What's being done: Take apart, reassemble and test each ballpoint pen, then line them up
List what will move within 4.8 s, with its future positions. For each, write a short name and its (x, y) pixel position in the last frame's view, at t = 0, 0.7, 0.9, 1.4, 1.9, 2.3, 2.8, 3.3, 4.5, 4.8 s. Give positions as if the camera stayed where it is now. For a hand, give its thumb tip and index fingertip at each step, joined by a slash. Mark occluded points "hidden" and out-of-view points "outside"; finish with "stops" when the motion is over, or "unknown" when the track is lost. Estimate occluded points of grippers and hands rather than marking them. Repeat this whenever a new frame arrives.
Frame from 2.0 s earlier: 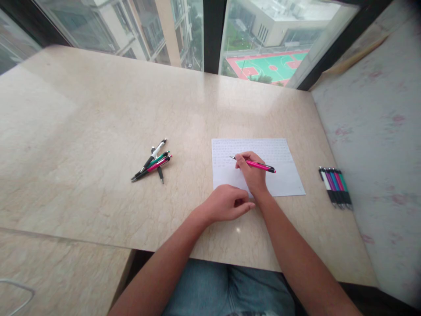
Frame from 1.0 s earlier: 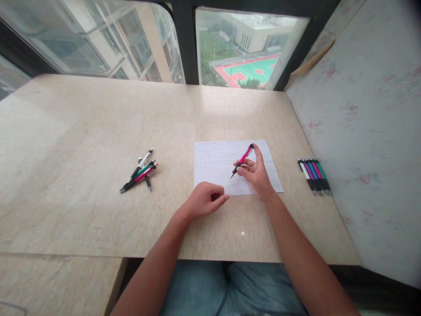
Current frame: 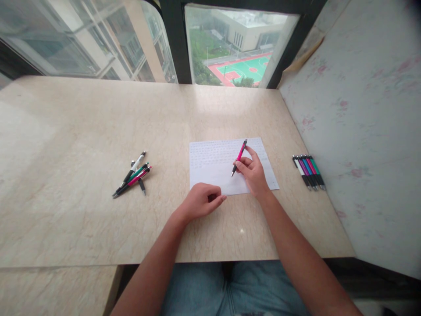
pink ballpoint pen: (239, 157) (285, 168) (294, 170) (296, 169) (296, 169) (298, 173) stops
pink ballpoint pen (barrel with clicker): (138, 179) (138, 179) (138, 179) (138, 179) (138, 179) (138, 179) (137, 179) (142, 179) (203, 176) (203, 175)
left hand: (225, 198)/(213, 205) (224, 196)/(212, 204) (224, 196)/(211, 204) (224, 195)/(211, 204) (225, 196)/(212, 204) (222, 194)/(214, 205) (137, 183)/(137, 177) (141, 185)/(142, 179) (218, 175)/(220, 175) (220, 175)/(220, 172)
right hand: (236, 162)/(242, 147) (291, 175)/(289, 174) (299, 177)/(299, 176) (299, 176)/(300, 174) (302, 177)/(301, 174) (277, 171)/(272, 173) (243, 166)/(237, 163) (242, 167)/(237, 164) (234, 170)/(235, 185) (235, 167)/(234, 183)

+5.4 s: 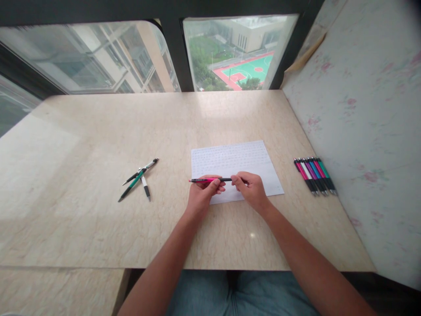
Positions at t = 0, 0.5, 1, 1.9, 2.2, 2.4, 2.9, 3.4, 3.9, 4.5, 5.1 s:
small metal pen tip cone: hidden hidden hidden (233, 175) (233, 174) (235, 174) (233, 174) (226, 173) (218, 171) stops
black rubber pen grip: (226, 179) (224, 179) (225, 178) (224, 176) (223, 175) (223, 176) (223, 189) (225, 197) (221, 184) (229, 176) (240, 169)
black lower pen tube: hidden hidden hidden hidden hidden hidden hidden hidden hidden (221, 178) (234, 192)
left hand: (220, 179)/(220, 178) (219, 178)/(218, 178) (221, 179)/(220, 177) (216, 177)/(219, 175) (215, 176)/(218, 175) (215, 175)/(217, 175) (217, 185)/(221, 186) (223, 190)/(227, 193) (219, 183)/(220, 181) (215, 179)/(216, 177) (225, 188)/(226, 190)
right hand: (233, 177)/(233, 188) (231, 180)/(232, 184) (234, 175)/(234, 184) (234, 176)/(233, 176) (235, 176)/(234, 177) (236, 175)/(236, 175) (236, 175)/(233, 175) (223, 174)/(219, 175) (232, 172)/(226, 176) (231, 180)/(224, 177) (242, 172)/(238, 169)

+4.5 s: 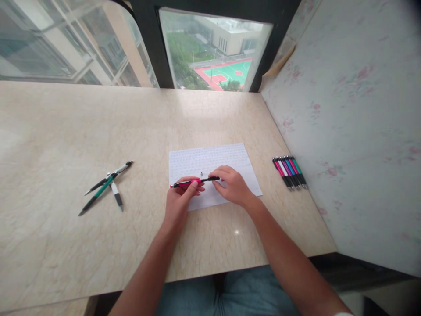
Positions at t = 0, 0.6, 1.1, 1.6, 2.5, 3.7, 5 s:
pink ballpoint pen (barrel with clicker): (185, 183) (194, 191) (194, 189) (191, 189) (189, 185) stops
black rubber pen grip: (213, 178) (224, 170) (214, 171) (205, 172) stops
black lower pen tube: (205, 180) (218, 194) (217, 194) (215, 193) (210, 184) (209, 182) (210, 180)
left hand: (199, 182)/(199, 180) (209, 191)/(210, 192) (207, 189)/(209, 193) (205, 188)/(208, 191) (198, 183)/(201, 184) (195, 181)/(198, 182) (194, 181)/(197, 181)
right hand: (215, 182)/(208, 178) (226, 173)/(222, 170) (217, 174)/(215, 169) (213, 167)/(210, 162) (211, 184)/(214, 193) (213, 182)/(214, 189) (213, 184)/(211, 180)

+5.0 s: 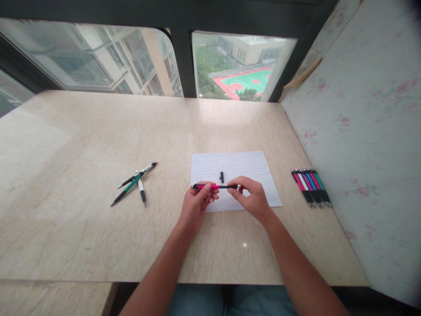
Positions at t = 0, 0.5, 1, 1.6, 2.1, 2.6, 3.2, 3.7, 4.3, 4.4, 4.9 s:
black lower pen tube: (228, 186) (229, 187) (230, 185) (246, 179) (230, 176) (226, 177) stops
thin pen ink refill: hidden hidden hidden (217, 182) (219, 183) (221, 185) (223, 188) (221, 184) (224, 188) (224, 188) (230, 186)
left hand: (212, 185)/(214, 186) (212, 185)/(215, 185) (208, 183)/(211, 184) (202, 181)/(205, 183) (203, 181)/(206, 183) (205, 183)/(209, 184) (213, 188)/(214, 184) (207, 182)/(207, 181) (213, 185)/(212, 184) (213, 185)/(212, 184) (209, 183)/(209, 181)
right hand: (230, 190)/(228, 185) (229, 190)/(227, 188) (231, 189)/(229, 185) (247, 183)/(246, 178) (232, 183)/(225, 176) (238, 177)/(231, 175) (232, 190)/(229, 190) (235, 185)/(230, 185) (236, 177)/(234, 176) (238, 176)/(234, 176) (237, 186)/(233, 187)

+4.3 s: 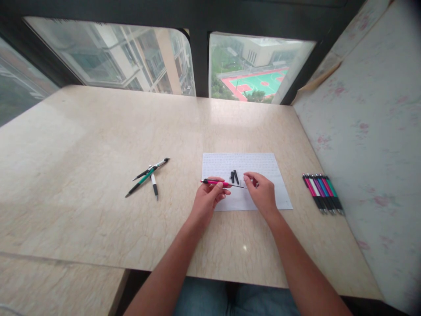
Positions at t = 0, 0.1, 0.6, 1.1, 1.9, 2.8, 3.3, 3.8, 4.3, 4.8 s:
pink ballpoint pen (barrel with clicker): (216, 183) (216, 183) (213, 181) (216, 182) (221, 186) (219, 185) (220, 185) (220, 183) (226, 182) (249, 177)
thin pen ink refill: (237, 186) (237, 186) (243, 184) (248, 177) stops
left hand: (224, 183)/(223, 182) (224, 183)/(223, 182) (220, 180)/(219, 179) (222, 181)/(220, 181) (230, 188)/(226, 188) (228, 186)/(225, 186) (228, 186)/(226, 188) (224, 184)/(220, 179) (227, 187)/(221, 173) (227, 189)/(226, 180)
right hand: (246, 177)/(244, 176) (248, 176)/(244, 176) (247, 185)/(243, 187) (249, 184)/(246, 178) (234, 186)/(227, 188) (246, 181)/(243, 179) (237, 186)/(233, 183) (228, 194)/(227, 191) (230, 193)/(228, 191) (254, 184)/(252, 183)

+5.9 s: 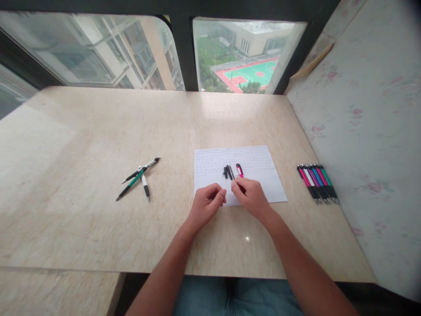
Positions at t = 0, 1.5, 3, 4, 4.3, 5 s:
pink ballpoint pen (barrel with clicker): (240, 171) (212, 181) (212, 182) (207, 179) (209, 179) (200, 176)
left hand: (228, 192)/(225, 204) (215, 180)/(217, 184) (212, 179)/(215, 181) (207, 176)/(211, 180) (208, 176)/(211, 180) (199, 174)/(202, 176)
right hand: (233, 185)/(235, 194) (242, 178)/(236, 177) (233, 182)/(232, 185) (246, 176)/(246, 180) (243, 179)/(245, 182) (240, 181)/(239, 182)

